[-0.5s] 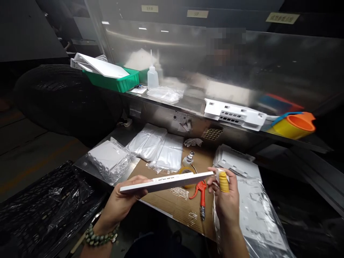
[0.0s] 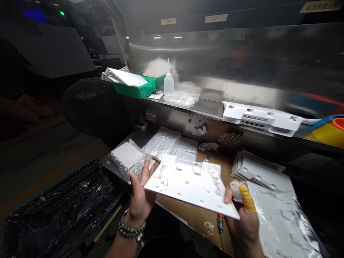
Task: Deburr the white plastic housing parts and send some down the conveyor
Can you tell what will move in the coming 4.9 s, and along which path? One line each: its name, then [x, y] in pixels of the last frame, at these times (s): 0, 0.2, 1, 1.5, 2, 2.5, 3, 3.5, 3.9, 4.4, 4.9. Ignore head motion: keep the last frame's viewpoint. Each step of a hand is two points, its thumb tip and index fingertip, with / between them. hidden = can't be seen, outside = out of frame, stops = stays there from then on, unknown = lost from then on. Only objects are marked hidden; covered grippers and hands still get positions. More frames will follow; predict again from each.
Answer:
white plastic housing: [189, 183] [188, 182] [165, 171] [158, 165] [150, 166] [149, 177] [147, 180] [152, 173] [150, 181] [173, 190] [227, 205]
small white wipe: [235, 190] [226, 190] [180, 184] [151, 180] [183, 178] [188, 161] [187, 163] [158, 161] [190, 169] [197, 176] [197, 176]
left hand: [135, 172]/[157, 160] [155, 164]/[171, 163] [155, 160]/[154, 150] [143, 155]/[146, 147] [133, 156]/[146, 147] [131, 164]/[137, 152] [136, 168]/[139, 155] [154, 174]/[158, 162] [147, 171]/[146, 161] [163, 169]/[165, 168] [184, 168]/[184, 165]
right hand: [238, 184]/[231, 188] [229, 187]/[222, 190] [152, 202]/[146, 197] [160, 186]/[155, 181] [188, 185]/[184, 179] [195, 168]/[192, 162] [190, 167]/[188, 163] [163, 169]/[159, 164] [192, 172]/[191, 171] [202, 192]/[193, 193] [253, 232]/[251, 228]

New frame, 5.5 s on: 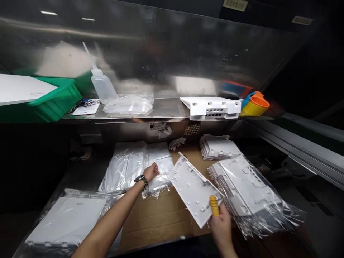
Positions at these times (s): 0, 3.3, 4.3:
white plastic housing: [195, 188] hidden outside
clear plastic bag: [160, 166] hidden outside
right hand: [210, 199]/[208, 193] [227, 220]/[217, 205] unknown

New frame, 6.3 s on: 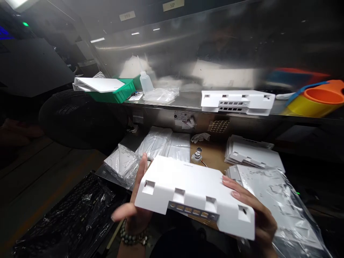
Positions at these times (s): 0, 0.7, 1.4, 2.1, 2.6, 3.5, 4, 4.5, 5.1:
white plastic housing: [191, 192] [188, 183] [184, 187] [190, 187] [139, 182] [142, 166] [137, 161] [139, 161] [138, 164]
small white wipe: [196, 173] [196, 173] [196, 173] [196, 173] [196, 173] [200, 153] [196, 153] [142, 169] [166, 152]
left hand: [110, 210]/[146, 163] [142, 208]/[157, 176] [152, 179]/[154, 175] [159, 190]/[163, 188] [135, 191]/[134, 186] [136, 172]/[138, 167] [133, 170]/[133, 162] [135, 174]/[138, 165] [135, 177]/[139, 169]
right hand: [239, 211]/[234, 197] [239, 208]/[231, 189] [231, 207]/[224, 193] [224, 198]/[219, 184] [194, 170]/[196, 169] [197, 157]/[198, 155] [194, 153]/[192, 151] [140, 167]/[136, 163] [161, 153]/[157, 154]

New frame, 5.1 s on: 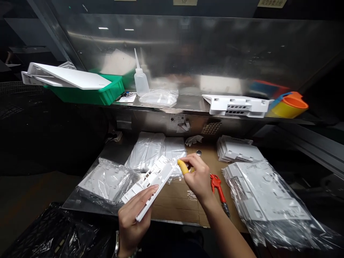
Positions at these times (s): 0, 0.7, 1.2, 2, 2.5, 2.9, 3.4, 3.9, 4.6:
white plastic housing: [152, 183] [159, 179] [163, 178] [167, 175] [162, 174] [163, 175] [148, 181] [143, 194] [151, 208]
small white wipe: [178, 161] [153, 197] [190, 177] [168, 201] [151, 207] [150, 213] [198, 179] [195, 190] [188, 165]
left hand: [149, 201]/[158, 190] [154, 197]/[161, 185] [156, 196]/[168, 188] [152, 170]/[165, 167] [152, 169]/[148, 160] [150, 169]/[146, 161] [121, 179]/[137, 167] [112, 188]/[130, 183] [119, 208]/[125, 193]
right hand: [182, 164]/[177, 166] [159, 202]/[153, 200] [194, 177]/[191, 177] [174, 206]/[168, 199] [161, 210]/[153, 206] [159, 212]/[150, 209] [210, 189]/[201, 177] [204, 198]/[193, 192] [193, 169]/[187, 167]

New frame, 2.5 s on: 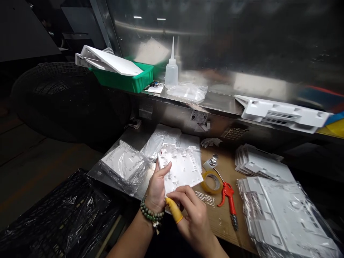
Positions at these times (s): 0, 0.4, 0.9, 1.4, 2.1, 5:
white plastic housing: [180, 169] [180, 170] [166, 172] [160, 182] [163, 197] hidden
red air blow gun: [228, 193] [228, 193] [228, 193] [228, 193] [228, 193] outside
small white wipe: [166, 197] [165, 202] [215, 183] [211, 193] [207, 165] [212, 180]
left hand: [172, 161]/[167, 152] [170, 161]/[165, 152] [142, 163]/[159, 156] [133, 170]/[151, 170] [135, 189]/[142, 177] unknown
right hand: [177, 202]/[170, 197] [174, 204]/[167, 199] [229, 198]/[221, 183] [221, 205]/[211, 196] [215, 172]/[208, 168] outside

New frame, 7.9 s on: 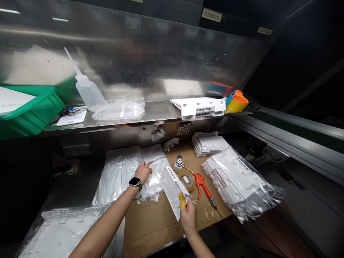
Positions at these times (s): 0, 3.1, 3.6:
white plastic housing: hidden outside [259, 219]
right hand: [181, 198]/[180, 191] outside [306, 202]/[296, 191]

